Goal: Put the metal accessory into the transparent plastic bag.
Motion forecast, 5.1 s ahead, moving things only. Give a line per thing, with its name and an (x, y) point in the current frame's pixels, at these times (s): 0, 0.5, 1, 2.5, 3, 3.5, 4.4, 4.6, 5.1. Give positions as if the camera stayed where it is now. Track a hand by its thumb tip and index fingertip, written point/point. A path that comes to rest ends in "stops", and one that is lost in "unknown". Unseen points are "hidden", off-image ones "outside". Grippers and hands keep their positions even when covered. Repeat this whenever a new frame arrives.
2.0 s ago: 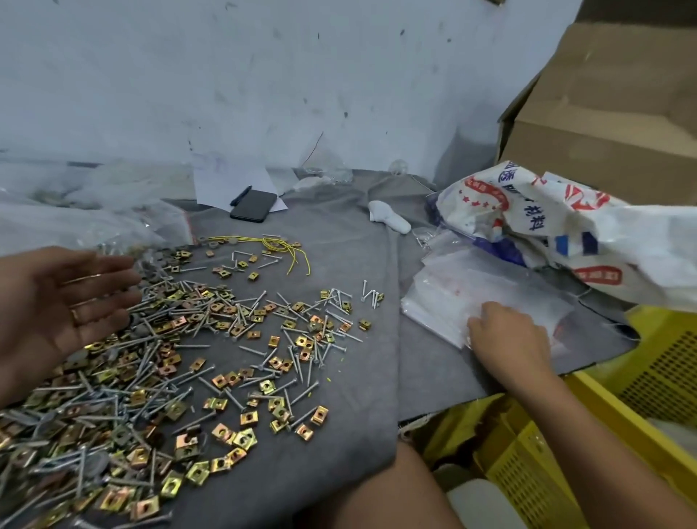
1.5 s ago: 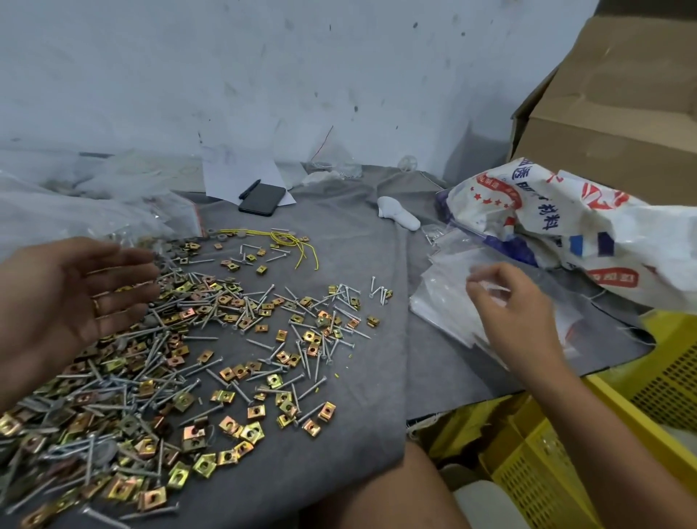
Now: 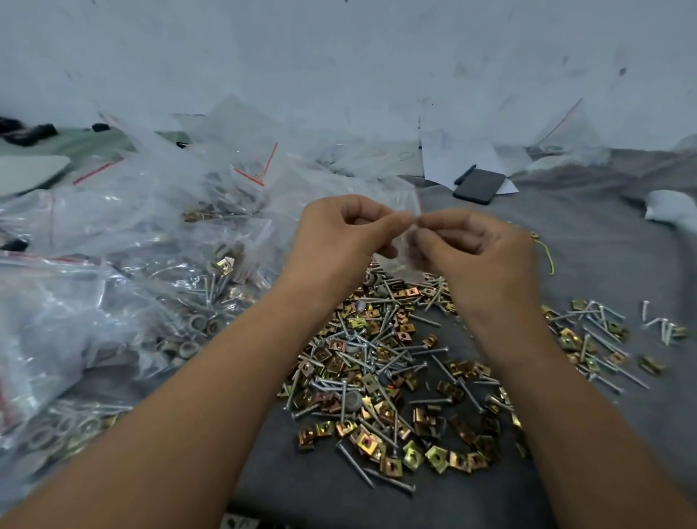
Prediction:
small transparent zip bag: (405, 249) (419, 242) (447, 222) (438, 267) (422, 249) (421, 262) (424, 247) (422, 250) (424, 255)
left hand: (405, 219)/(395, 231) (413, 244)/(405, 250) (454, 309)/(447, 189) (447, 307)/(473, 215) (438, 294)/(436, 196) (439, 309)/(456, 216) (457, 294)/(451, 205) (464, 288)/(454, 213) (446, 290)/(450, 224)
right hand: (418, 231)/(421, 220) (412, 238)/(441, 218) (440, 240)/(465, 233) (424, 259)/(418, 268) (411, 256)/(413, 263) (419, 272)/(430, 272) (439, 243)/(449, 251) (433, 243)/(451, 251) (419, 245)/(437, 215)

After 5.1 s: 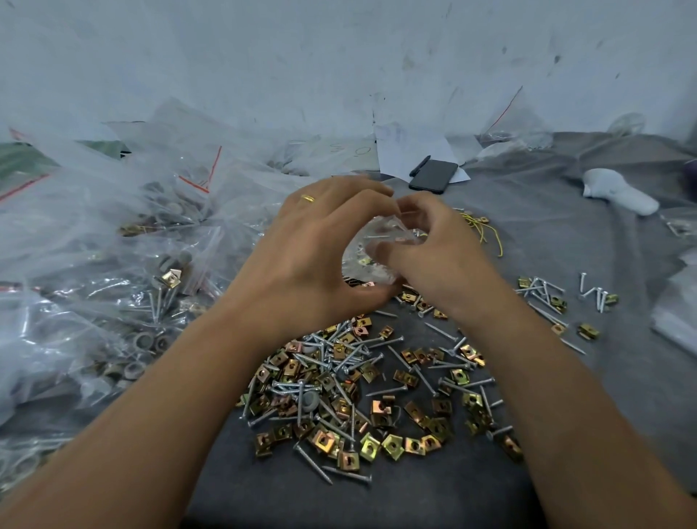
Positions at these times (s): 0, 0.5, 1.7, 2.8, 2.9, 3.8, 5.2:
small transparent zip bag: (370, 249) (375, 257) (331, 254) (333, 248) (333, 247) (335, 249) (331, 253)
bunch of silver screws: hidden hidden hidden (389, 297) (392, 297) (399, 307) (390, 341)
left hand: (393, 282)/(391, 217) (405, 287)/(401, 223) (366, 293)/(356, 222) (372, 270)/(347, 223) (370, 267)/(347, 222) (371, 272)/(344, 223) (366, 276)/(346, 240)
right hand: (367, 240)/(382, 209) (374, 249)/(368, 212) (401, 260)/(403, 258) (386, 306)/(395, 298) (387, 302)/(396, 298) (399, 301)/(426, 303) (390, 346)/(391, 332)

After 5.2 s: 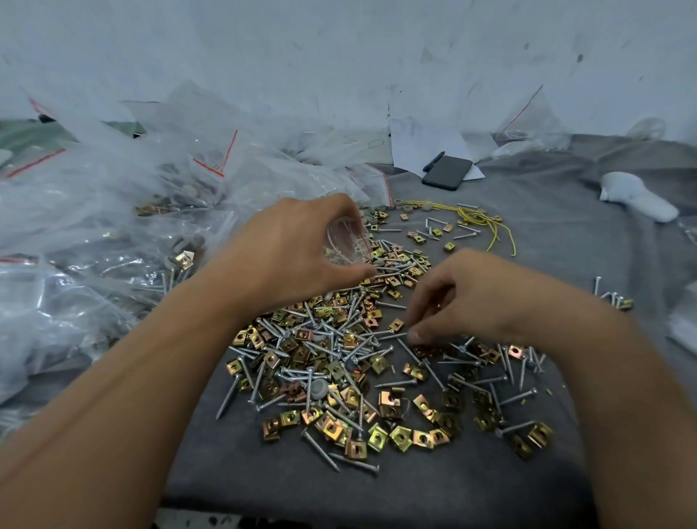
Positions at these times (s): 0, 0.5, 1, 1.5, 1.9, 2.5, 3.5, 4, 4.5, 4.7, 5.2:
small transparent zip bag: (345, 242) (346, 242) (349, 250) (342, 246) (346, 257) (350, 260) (344, 260) (346, 263) (345, 261) (337, 253) (333, 253)
bunch of silver screws: (401, 334) (377, 331) (383, 245) (352, 238) hidden hidden hidden hidden hidden hidden hidden
gold square clip nut: hidden hidden hidden hidden (387, 409) (401, 426) (393, 215) (422, 219) (413, 209) (412, 208) (367, 239)
left hand: (380, 267)/(361, 230) (380, 267)/(360, 232) (383, 279)/(366, 233) (374, 276)/(359, 231) (369, 292)/(363, 245) (372, 295)/(367, 248) (371, 291)/(370, 243) (374, 294)/(370, 252) (374, 292)/(371, 248) (368, 287)/(363, 239) (361, 287)/(358, 236)
right hand: (400, 339)/(402, 325) (376, 332)/(381, 329) (387, 257)/(398, 256) (355, 240)/(354, 235) (409, 426)/(401, 398) (401, 433)/(406, 419) (399, 232)/(372, 216) (414, 229)/(387, 227) (416, 221)/(388, 206) (423, 217)/(402, 207) (377, 244)/(373, 244)

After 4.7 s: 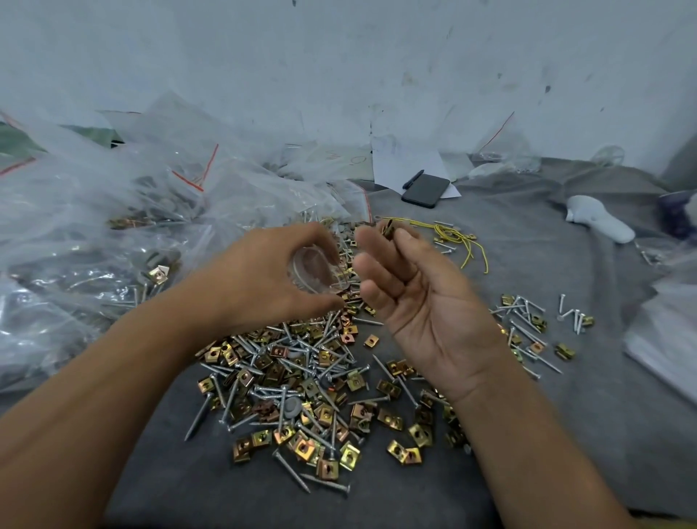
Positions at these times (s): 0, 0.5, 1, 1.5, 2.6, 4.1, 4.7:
small transparent zip bag: (314, 270) (310, 270) (314, 270) (299, 269) (302, 269) (302, 275) (304, 279)
gold square clip nut: (386, 229) (343, 257) hidden hidden hidden hidden hidden
gold square clip nut: hidden hidden hidden hidden (317, 417) (360, 274) (361, 276)
left hand: (343, 304)/(339, 257) (337, 304)/(335, 253) (334, 301)/(330, 260) (324, 293)/(313, 253) (322, 291)/(312, 255) (331, 309)/(327, 268) (328, 311)/(328, 272)
right hand: (395, 239)/(376, 228) (352, 262)/(349, 262) (338, 295)/(352, 300) (345, 393)/(342, 385) (324, 423)/(318, 407) (371, 280)/(373, 262) (352, 295)/(364, 268)

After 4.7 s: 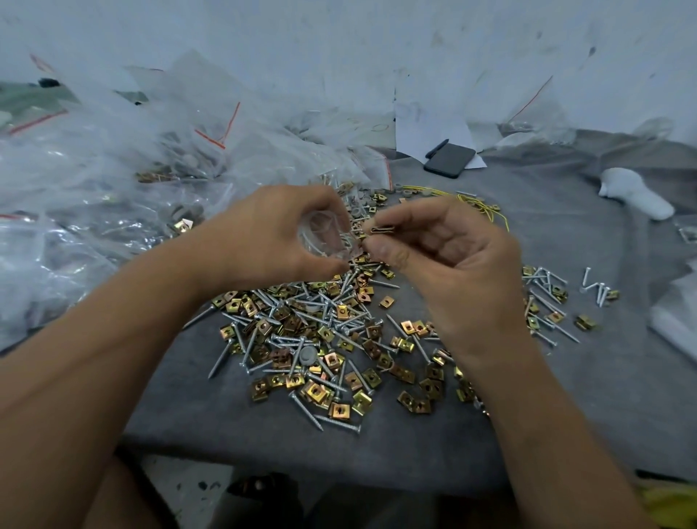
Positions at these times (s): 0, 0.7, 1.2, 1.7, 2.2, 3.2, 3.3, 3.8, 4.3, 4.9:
small transparent zip bag: (322, 236) (325, 235) (317, 230) (315, 225) (314, 224) (311, 230) (310, 230) (294, 210) (249, 177) (281, 209)
gold square clip nut: (380, 230) (353, 225) hidden hidden hidden hidden hidden hidden hidden hidden
gold square clip nut: hidden hidden hidden (329, 350) (337, 295) (314, 220) hidden hidden hidden hidden
left hand: (346, 269)/(347, 230) (348, 268)/(350, 227) (341, 264)/(339, 225) (336, 251)/(331, 217) (335, 249)/(330, 215) (329, 261)/(333, 219) (328, 258)/(331, 221) (320, 185)/(314, 165) (250, 109)/(235, 98) (289, 176)/(271, 141)
right hand: (371, 249)/(384, 222) (356, 234)/(360, 221) (350, 228)/(345, 221) (331, 352)/(325, 332) (347, 302)/(342, 290) (318, 225)/(324, 221) (319, 224)/(321, 221) (468, 211)/(455, 223) (363, 265)/(360, 256) (330, 298)/(321, 292)

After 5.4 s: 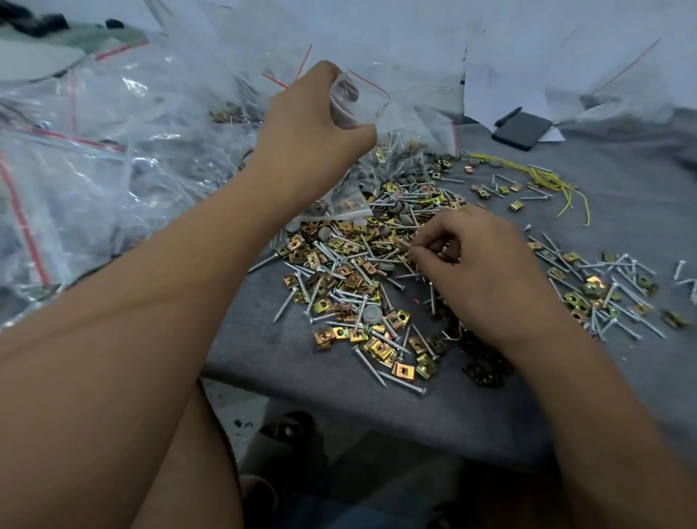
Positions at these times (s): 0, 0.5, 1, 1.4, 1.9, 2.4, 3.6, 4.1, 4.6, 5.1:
round grey cap: (372, 314) (372, 314) (372, 307) (365, 287) (404, 224) (451, 241) (433, 165) hidden hidden hidden
left hand: (368, 126)/(352, 98) (370, 128)/(357, 102) (370, 128)/(357, 105) (370, 128)/(356, 105) (365, 124)/(354, 103) (374, 128)/(360, 104) (363, 117)/(349, 100) (360, 116)/(347, 105) (362, 119)/(349, 105) (359, 122)/(344, 110)
right hand: (412, 247)/(414, 246) (386, 267)/(381, 254) (371, 327)/(379, 309) (359, 295)/(367, 282) (401, 220)/(399, 231) (455, 193)/(449, 209) (436, 165)/(423, 152) (384, 172)/(387, 196) (351, 218)/(360, 224) (474, 138)/(487, 147)

